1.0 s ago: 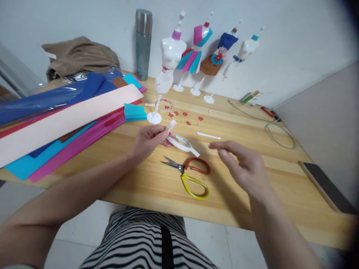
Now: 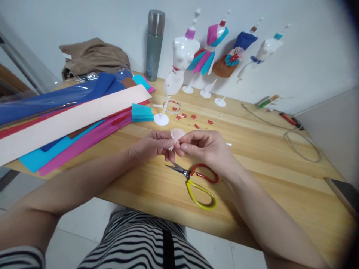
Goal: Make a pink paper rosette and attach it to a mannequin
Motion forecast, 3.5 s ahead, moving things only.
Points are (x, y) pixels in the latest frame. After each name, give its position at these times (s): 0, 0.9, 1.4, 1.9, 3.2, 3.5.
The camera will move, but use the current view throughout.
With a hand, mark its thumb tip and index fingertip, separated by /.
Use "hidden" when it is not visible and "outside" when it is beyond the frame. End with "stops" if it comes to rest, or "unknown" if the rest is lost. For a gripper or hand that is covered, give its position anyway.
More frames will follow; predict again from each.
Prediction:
pink pleated paper rosette: (177, 137) (183, 155) (179, 173) (177, 160) (179, 150) (177, 148)
left hand: (174, 143)/(177, 150) (181, 165)/(179, 170) (167, 169)/(158, 175) (172, 159)/(158, 163) (167, 149)/(161, 157) (168, 149)/(163, 156)
right hand: (177, 147)/(179, 149) (189, 159)/(189, 164) (175, 166)/(183, 173) (185, 156)/(186, 162) (178, 157)/(171, 142) (180, 150)/(179, 151)

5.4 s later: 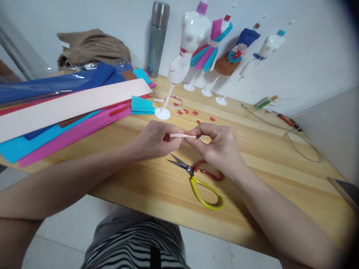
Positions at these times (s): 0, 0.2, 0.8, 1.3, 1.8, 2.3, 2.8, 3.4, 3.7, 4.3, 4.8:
pink pleated paper rosette: (183, 136) (185, 135) (179, 139) (178, 142) (182, 141) (185, 138) (183, 137) (183, 139) (187, 135) (182, 135) (180, 136)
right hand: (184, 136)/(186, 141) (184, 136)/(188, 141) (176, 144)/(185, 146) (173, 146)/(183, 148) (174, 144)/(183, 147) (179, 140)/(186, 143) (185, 139)/(186, 138) (185, 138)/(183, 140) (186, 136)/(188, 139) (186, 135)/(187, 142) (184, 138)/(184, 143)

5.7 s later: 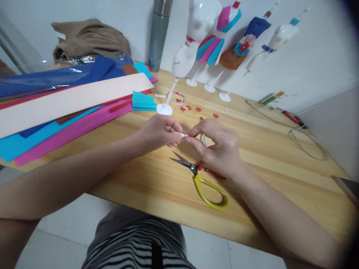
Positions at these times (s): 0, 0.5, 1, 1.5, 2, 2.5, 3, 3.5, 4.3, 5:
pink pleated paper rosette: (183, 135) (186, 141) (182, 137) (190, 143) (188, 139) (182, 129) (184, 132) (188, 133) (188, 133) (187, 128)
left hand: (181, 138)/(181, 136) (181, 142)/(185, 146) (183, 139)/(183, 142) (185, 144)/(181, 148) (183, 141)/(183, 139) (188, 133)/(185, 130) (186, 136)/(185, 139) (188, 134)/(188, 131) (185, 141)/(182, 143) (189, 135)/(182, 139)
right hand: (186, 137)/(190, 142) (187, 144)/(194, 141) (183, 144)/(190, 144) (182, 147)/(187, 146) (188, 141)/(186, 144) (185, 136)/(191, 135) (183, 138)/(191, 140) (193, 131)/(195, 135) (183, 138)/(191, 139) (182, 141)/(193, 143)

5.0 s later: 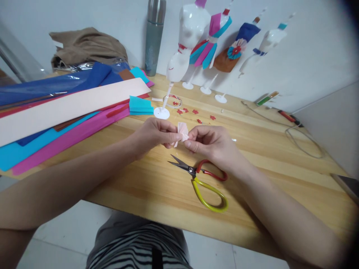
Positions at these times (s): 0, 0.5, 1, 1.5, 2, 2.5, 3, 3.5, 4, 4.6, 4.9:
pink pleated paper rosette: (182, 132) (183, 132) (186, 137) (185, 137) (186, 136) (190, 131) (190, 140) (183, 137) (183, 133) (183, 138) (183, 140)
left hand: (185, 138)/(178, 142) (183, 140)/(179, 144) (182, 146)/(178, 149) (180, 146)/(176, 149) (187, 143)/(182, 147) (187, 146)/(184, 141) (188, 141)/(181, 145) (183, 143)/(182, 136) (184, 137)/(181, 133) (181, 138)/(181, 135) (181, 141)/(182, 138)
right hand: (178, 145)/(189, 146) (185, 140)/(187, 137) (181, 138)/(190, 144) (181, 137)/(190, 142) (181, 137)/(192, 141) (190, 130)/(196, 136) (189, 143)/(185, 141) (186, 135)/(188, 139) (180, 140)/(187, 138) (183, 137)/(190, 137) (185, 139)/(190, 136)

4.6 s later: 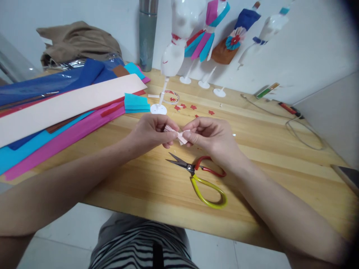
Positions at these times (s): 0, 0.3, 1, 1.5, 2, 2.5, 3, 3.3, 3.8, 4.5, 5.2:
left hand: (177, 136)/(178, 133) (178, 138)/(178, 135) (180, 134)/(178, 136) (180, 146)/(176, 146) (181, 144)/(176, 149) (180, 140)/(179, 141) (177, 137)/(177, 138) (177, 142)/(178, 144) (179, 146)/(176, 152) (179, 138)/(177, 141) (178, 138)/(175, 142)
right hand: (179, 135)/(186, 134) (181, 136)/(187, 134) (178, 141)/(187, 139) (183, 133)/(189, 139) (179, 141)/(189, 143) (180, 138)/(189, 141) (179, 141)/(185, 137) (177, 138)/(184, 138) (173, 142)/(183, 143) (188, 125)/(189, 134) (175, 143)/(187, 141)

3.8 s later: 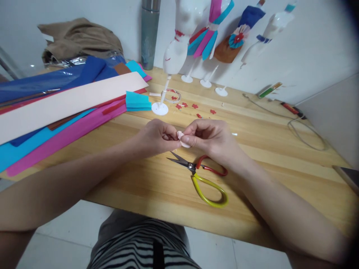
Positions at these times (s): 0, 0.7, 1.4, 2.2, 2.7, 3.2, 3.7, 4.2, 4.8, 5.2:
pink pleated paper rosette: (182, 139) (182, 133) (181, 133) (181, 132) (183, 141) (188, 131) (181, 125) (180, 131) (181, 125) (182, 129)
left hand: (180, 144)/(177, 150) (180, 136)/(178, 139) (180, 137)/(177, 140) (179, 135)/(177, 138) (182, 147)/(178, 148) (185, 134)/(183, 125) (187, 133)/(180, 133) (182, 140)/(175, 144) (184, 132)/(173, 138) (184, 138)/(177, 142)
right hand: (176, 140)/(185, 141) (191, 123)/(191, 132) (177, 141)/(189, 140) (178, 143)/(189, 146) (178, 142)/(183, 141) (187, 125)/(192, 126) (184, 131)/(189, 130) (180, 134)/(183, 127) (178, 132)/(188, 135) (184, 133)/(187, 130)

